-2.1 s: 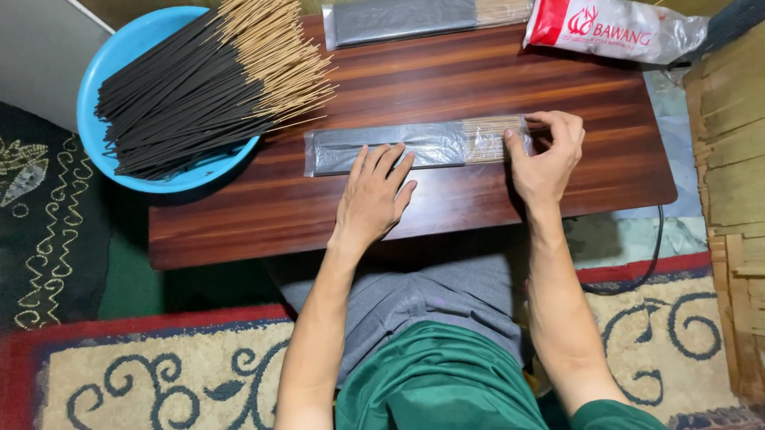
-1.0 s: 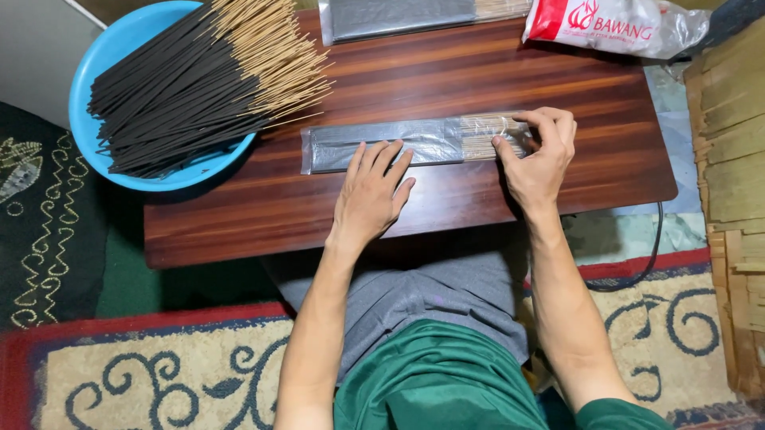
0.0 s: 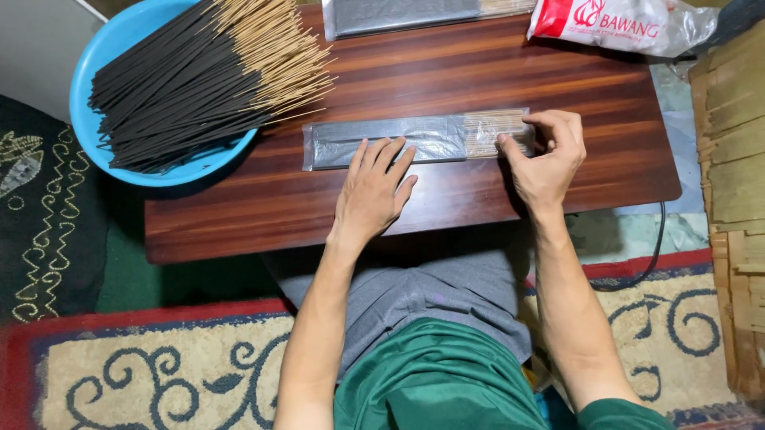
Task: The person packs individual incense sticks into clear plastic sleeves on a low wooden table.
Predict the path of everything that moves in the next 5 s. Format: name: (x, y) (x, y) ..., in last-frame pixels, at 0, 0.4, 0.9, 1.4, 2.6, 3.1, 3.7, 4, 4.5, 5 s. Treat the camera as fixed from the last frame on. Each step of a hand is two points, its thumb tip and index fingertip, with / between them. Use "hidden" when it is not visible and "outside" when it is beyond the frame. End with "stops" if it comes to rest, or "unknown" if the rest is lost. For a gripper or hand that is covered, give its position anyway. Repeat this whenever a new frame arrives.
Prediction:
left hand: (418, 177)/(413, 149) (418, 177)/(413, 149) (418, 177)/(414, 149) (417, 177)/(413, 149) (416, 178)/(412, 150) (415, 178)/(410, 149) (405, 175)/(393, 140) (378, 174)/(356, 135) (371, 184)/(342, 143) (259, 157)/(245, 147)
right hand: (500, 135)/(524, 118) (500, 132)/(525, 120) (509, 129)/(528, 125) (502, 130)/(518, 127) (491, 134)/(512, 132) (494, 132)/(513, 129) (411, 177)/(423, 131) (411, 178)/(418, 130) (415, 174)/(413, 131) (329, 149)/(319, 132)

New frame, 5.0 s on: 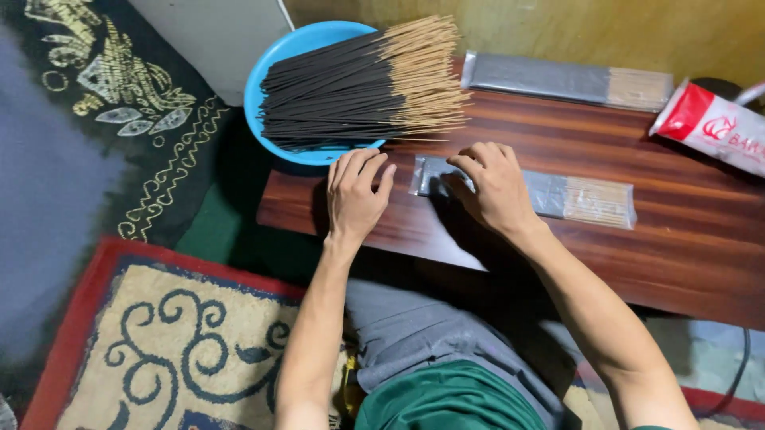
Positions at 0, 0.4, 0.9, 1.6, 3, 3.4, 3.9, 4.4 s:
black incense stick with bamboo end: hidden hidden (373, 144) (453, 164) (653, 229) (719, 246) (750, 268) (753, 257)
left hand: (395, 167)/(386, 156) (326, 153)/(324, 146) (326, 154)/(325, 150) (404, 166)/(404, 160) (533, 223)/(528, 187) stops
right hand: (449, 179)/(449, 162) (393, 156)/(394, 147) (396, 148)/(395, 146) (433, 172)/(431, 154) (594, 212)/(596, 205) (665, 219)/(666, 211) (689, 236)/(690, 229) (684, 235)/(685, 228)

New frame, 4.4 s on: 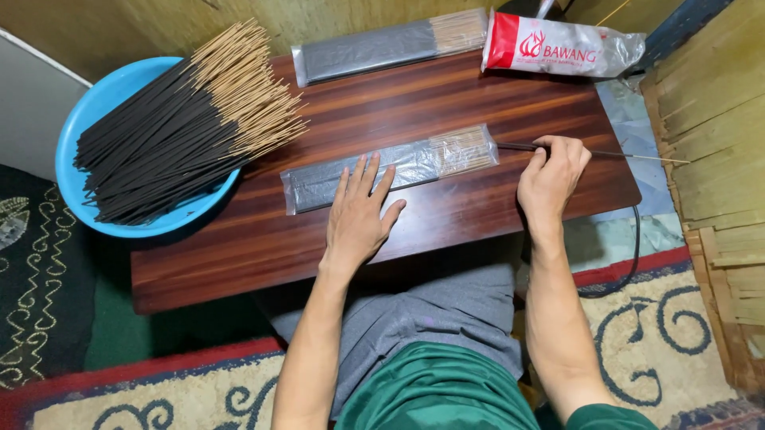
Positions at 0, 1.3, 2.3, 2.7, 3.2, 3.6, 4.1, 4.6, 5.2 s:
black incense stick with bamboo end: (592, 153) (544, 140) (533, 143) (526, 143) (522, 144) (519, 145) (513, 145) (507, 146) (502, 147)
left hand: (406, 202)/(393, 167) (412, 199)/(419, 166) (415, 199)/(419, 167) (416, 199)/(420, 167) (417, 199)/(421, 167) (418, 198)/(420, 171) stops
right hand: (538, 153)/(536, 147) (503, 153)/(497, 146) (497, 153)/(493, 135) (509, 152)/(510, 138) (507, 149)/(507, 145) (512, 149)/(514, 142) (517, 147)/(517, 141) (513, 148)/(516, 141) (510, 149)/(514, 141)

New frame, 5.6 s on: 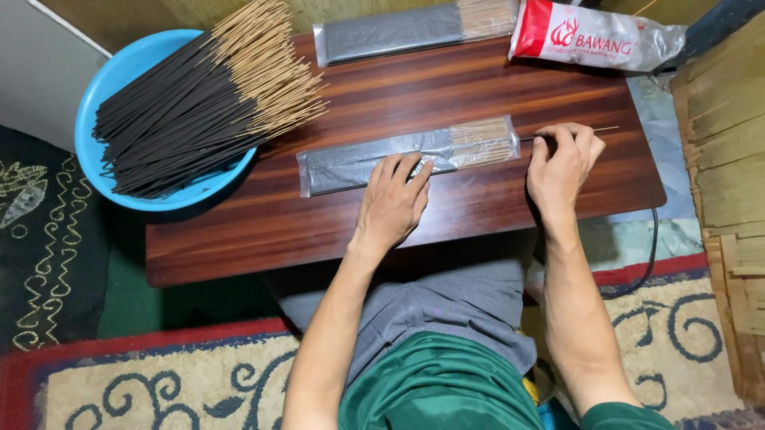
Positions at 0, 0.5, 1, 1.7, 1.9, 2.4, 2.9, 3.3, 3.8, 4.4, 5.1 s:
black incense stick with bamboo end: (519, 140) (517, 140) (514, 141) (511, 141) (507, 140) (504, 140) (498, 141) (492, 143) (483, 144) (475, 146) (465, 146)
left hand: (429, 182)/(433, 162) (429, 183)/(433, 164) (430, 184)/(433, 164) (430, 184)/(433, 164) (430, 183)/(432, 164) (429, 183)/(432, 165) (429, 184)/(432, 165) (430, 184)/(432, 165) (429, 184)/(432, 165) (430, 184)/(431, 164) (396, 192)/(395, 171)

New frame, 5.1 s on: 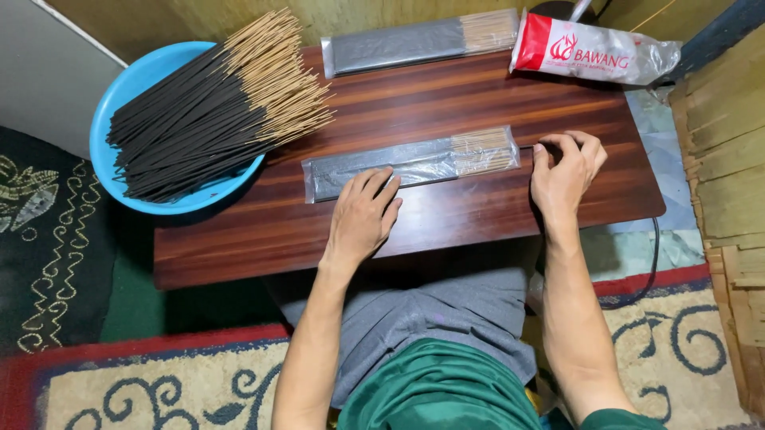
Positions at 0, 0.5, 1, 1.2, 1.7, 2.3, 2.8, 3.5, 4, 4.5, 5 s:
black incense stick with bamboo end: (469, 154) (457, 154) (447, 155) (443, 155) (438, 157) (433, 158) (426, 158) (419, 159) hidden hidden hidden
right hand: (535, 148)/(542, 142) (529, 150)/(537, 141) (528, 150)/(536, 139) (530, 148)/(538, 138) (528, 150)/(538, 134) (493, 147)/(522, 126) (492, 147)/(517, 128) (489, 150)/(514, 132) (490, 149)/(512, 133) (515, 144)/(529, 133) (526, 141)/(537, 131)

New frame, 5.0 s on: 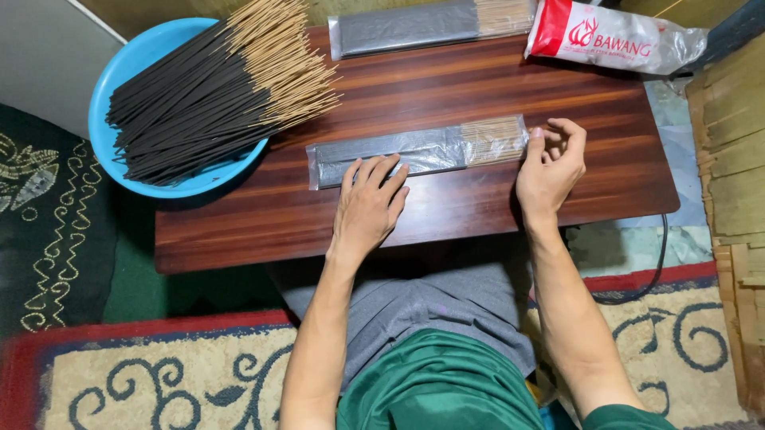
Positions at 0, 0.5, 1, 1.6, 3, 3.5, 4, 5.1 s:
left hand: (409, 187)/(408, 168) (409, 187)/(410, 168) (408, 188)/(409, 169) (407, 187)/(408, 168) (366, 204)/(341, 165) (225, 169)/(212, 156) (179, 162)/(142, 133) (229, 154)/(228, 148)
right hand: (540, 131)/(552, 122) (539, 124)/(551, 119) (523, 127)/(544, 122) (515, 129)/(541, 123) (401, 185)/(413, 150) (301, 148)/(292, 131) (254, 142)/(248, 129) (291, 147)/(280, 129)

